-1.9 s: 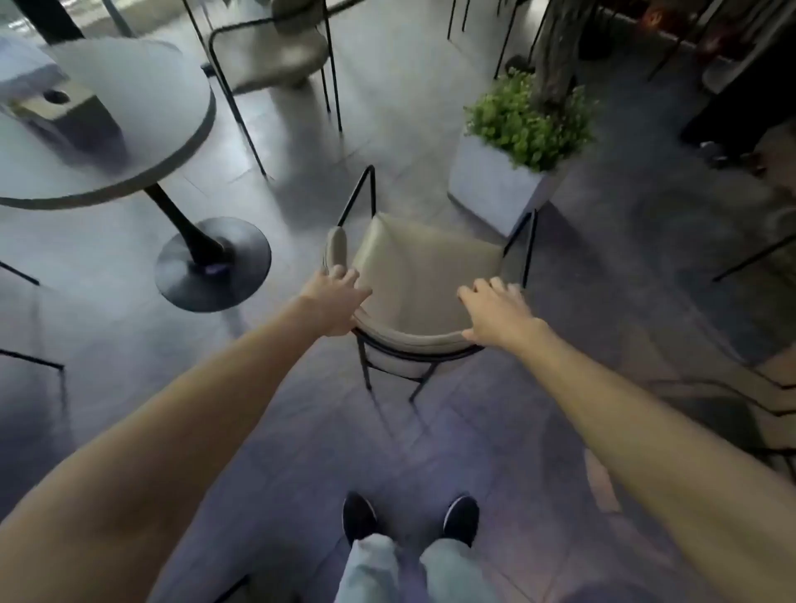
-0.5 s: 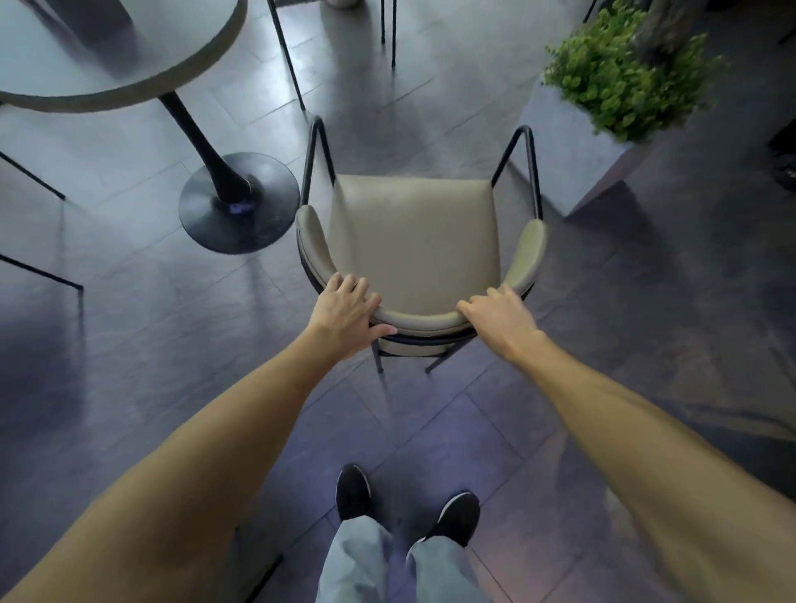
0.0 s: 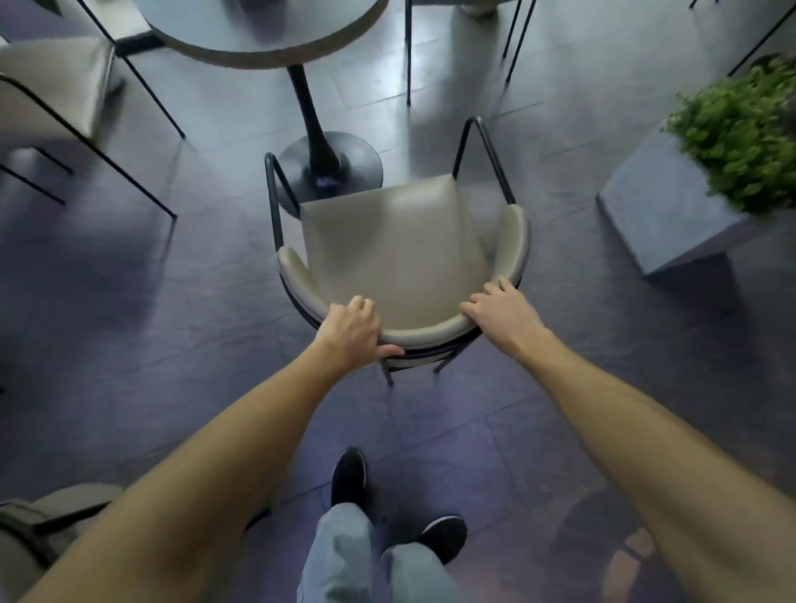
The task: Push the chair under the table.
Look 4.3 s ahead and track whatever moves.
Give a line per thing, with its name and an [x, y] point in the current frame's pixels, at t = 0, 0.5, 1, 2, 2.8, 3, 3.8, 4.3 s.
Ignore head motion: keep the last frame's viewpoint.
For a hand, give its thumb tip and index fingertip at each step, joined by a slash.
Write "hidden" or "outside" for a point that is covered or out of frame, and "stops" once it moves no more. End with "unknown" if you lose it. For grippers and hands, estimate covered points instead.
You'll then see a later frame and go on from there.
beige armchair with black metal frame: [400, 264] [348, 246] [341, 224] [354, 225] stops
left hand: [402, 346]/[366, 320] [344, 315]/[313, 298] [323, 277]/[293, 260] [363, 183]/[340, 175] outside outside outside outside
right hand: [483, 308]/[474, 310] [418, 268]/[415, 276] [404, 237]/[395, 247] [430, 163]/[414, 153] outside outside outside outside

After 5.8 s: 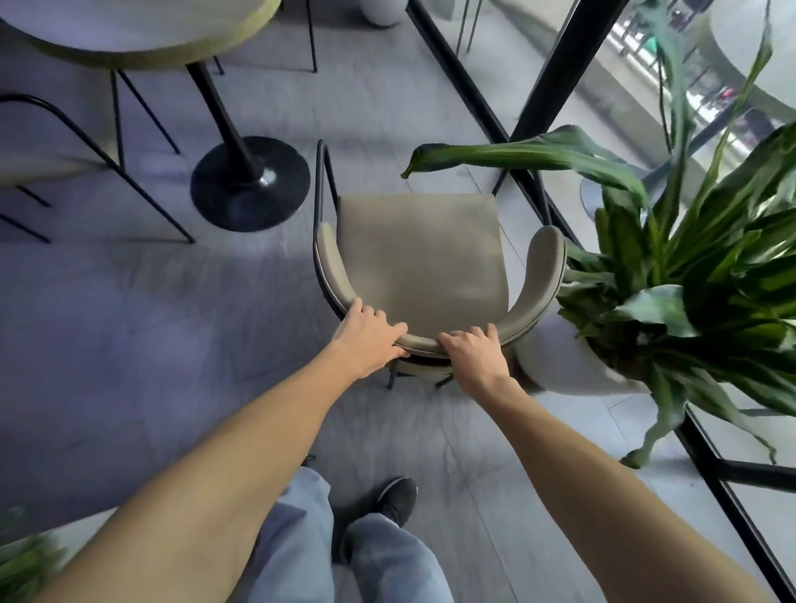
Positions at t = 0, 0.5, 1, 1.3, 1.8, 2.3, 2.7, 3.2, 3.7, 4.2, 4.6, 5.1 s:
beige armchair with black metal frame: [425, 267] [381, 260] [333, 227] [323, 209] [321, 178] [312, 160] [299, 147] [310, 142] [344, 130] [334, 133] [327, 134] [324, 132]
left hand: [405, 347]/[390, 327] [368, 338]/[350, 323] [329, 290]/[310, 280] [325, 256]/[305, 249] [350, 208]/[322, 206] [341, 180]/[316, 179] [330, 157]/[307, 159] [360, 143]/[337, 146] [415, 118]/[402, 124] [401, 127]/[383, 128] [385, 132]/[369, 133] [392, 100]/[370, 104]
right hand: [466, 352]/[449, 349] [427, 332]/[413, 333] [382, 275]/[368, 280] [373, 238]/[362, 246] [387, 182]/[376, 195] [380, 152]/[366, 162] [367, 133]/[354, 142] [389, 116]/[375, 123] [436, 85]/[424, 94] [424, 87]/[411, 96] [412, 97]/[401, 103] [401, 91]/[386, 96]

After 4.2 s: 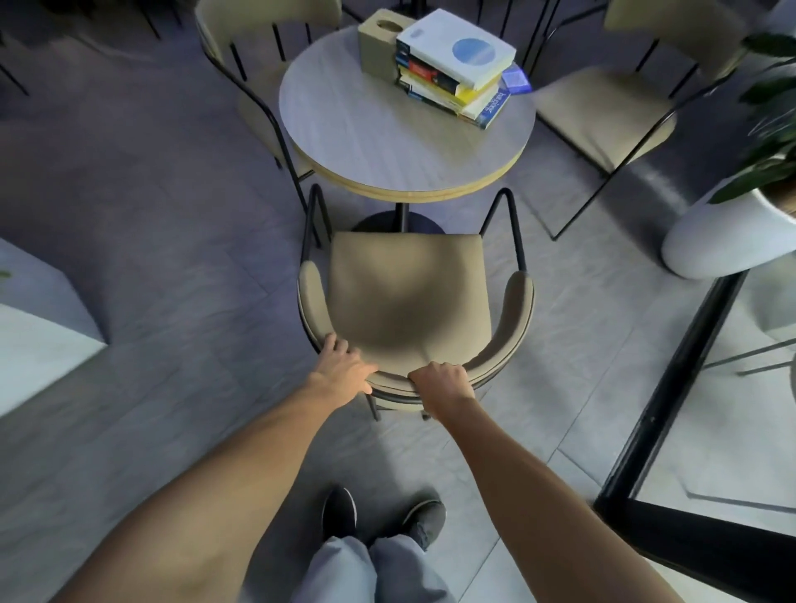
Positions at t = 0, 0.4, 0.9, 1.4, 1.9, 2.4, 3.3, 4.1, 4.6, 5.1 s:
left hand: [369, 387]/[369, 366] [351, 373]/[353, 355] [369, 365]/[362, 342] [576, 203]/[557, 185] [694, 49]/[671, 41] outside outside outside outside outside
right hand: [434, 387]/[422, 377] [413, 381]/[404, 371] [399, 367]/[395, 352] [596, 221]/[601, 189] [720, 86]/[724, 61] outside outside outside outside outside

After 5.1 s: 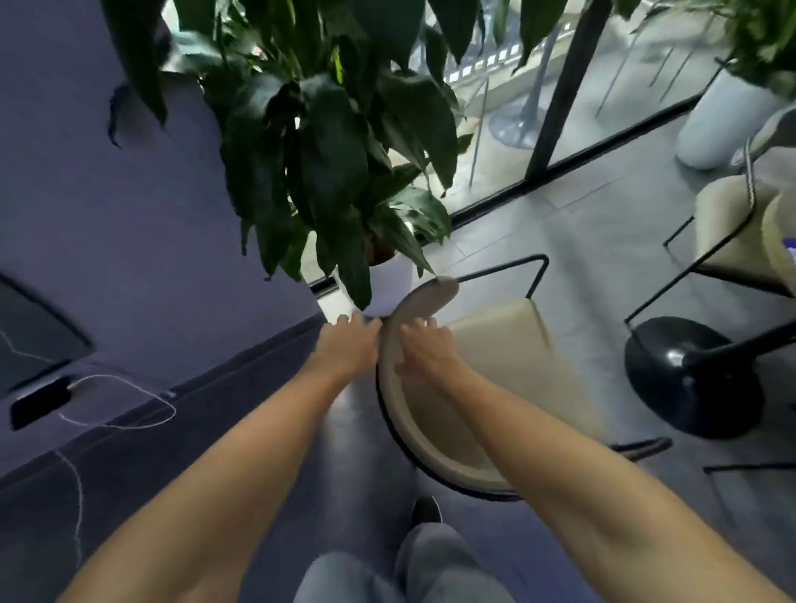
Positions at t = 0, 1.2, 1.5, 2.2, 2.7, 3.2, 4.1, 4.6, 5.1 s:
beige armchair with black metal frame: [485, 385] [483, 388] [485, 390] [509, 399] [590, 404] [638, 388] [689, 373] [691, 373] [671, 367]
left hand: [378, 340]/[377, 322] [371, 391]/[401, 376] [378, 374]/[396, 371] [415, 380]/[427, 387] [507, 390]/[528, 397] [575, 371]/[594, 377] [624, 348]/[652, 357] [650, 376]/[655, 362] outside
right hand: [399, 358]/[405, 330] [400, 440]/[416, 436] [409, 443]/[418, 437] [434, 458]/[446, 453] [548, 473]/[559, 463] [620, 450]/[629, 442] [680, 431]/[693, 417] [678, 421]/[697, 414] outside

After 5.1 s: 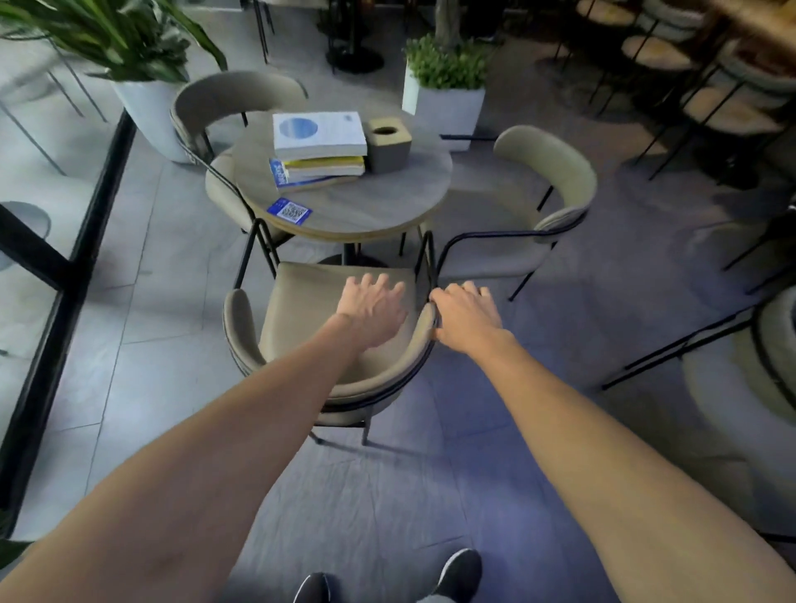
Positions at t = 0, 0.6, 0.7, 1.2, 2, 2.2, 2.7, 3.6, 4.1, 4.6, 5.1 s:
beige armchair with black metal frame: [510, 218] [510, 218] [510, 218] [510, 218] [510, 218] [510, 218] [510, 218] [494, 203] [479, 185] [471, 179] [471, 176]
left hand: [406, 306]/[394, 293] [541, 176]/[522, 168] [543, 158]/[525, 149] [512, 79]/[497, 80] [531, 102]/[515, 113] [554, 117]/[540, 129] [603, 159]/[578, 173] [580, 175]/[569, 181] [554, 151]/[546, 156] [541, 141]/[536, 147] [541, 140]/[535, 142]
right hand: [431, 327]/[437, 301] [575, 202]/[573, 175] [578, 181]/[574, 157] [540, 98]/[529, 82] [532, 116]/[513, 110] [561, 126]/[540, 120] [591, 155]/[571, 158] [569, 154]/[563, 163] [541, 130]/[538, 140] [528, 122]/[525, 132] [524, 118]/[524, 127]

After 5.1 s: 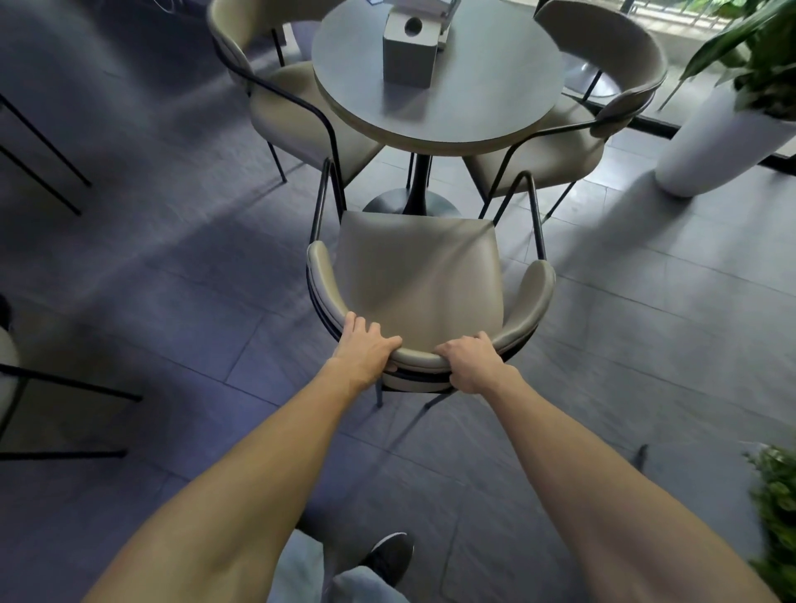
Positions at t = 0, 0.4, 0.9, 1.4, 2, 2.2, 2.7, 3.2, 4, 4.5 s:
left hand: [381, 351]/[387, 343] [406, 358]/[397, 345] [410, 364]/[385, 343] [426, 365]/[397, 336] [543, 148]/[536, 123] [606, 133]/[596, 104] [704, 40]/[688, 27] outside outside [647, 3]/[634, 16]
right hand: [456, 366]/[438, 361] [470, 365]/[453, 363] [474, 361]/[478, 354] [467, 372]/[470, 346] [646, 181]/[656, 146] [721, 148]/[727, 113] [795, 39]/[785, 17] outside outside outside

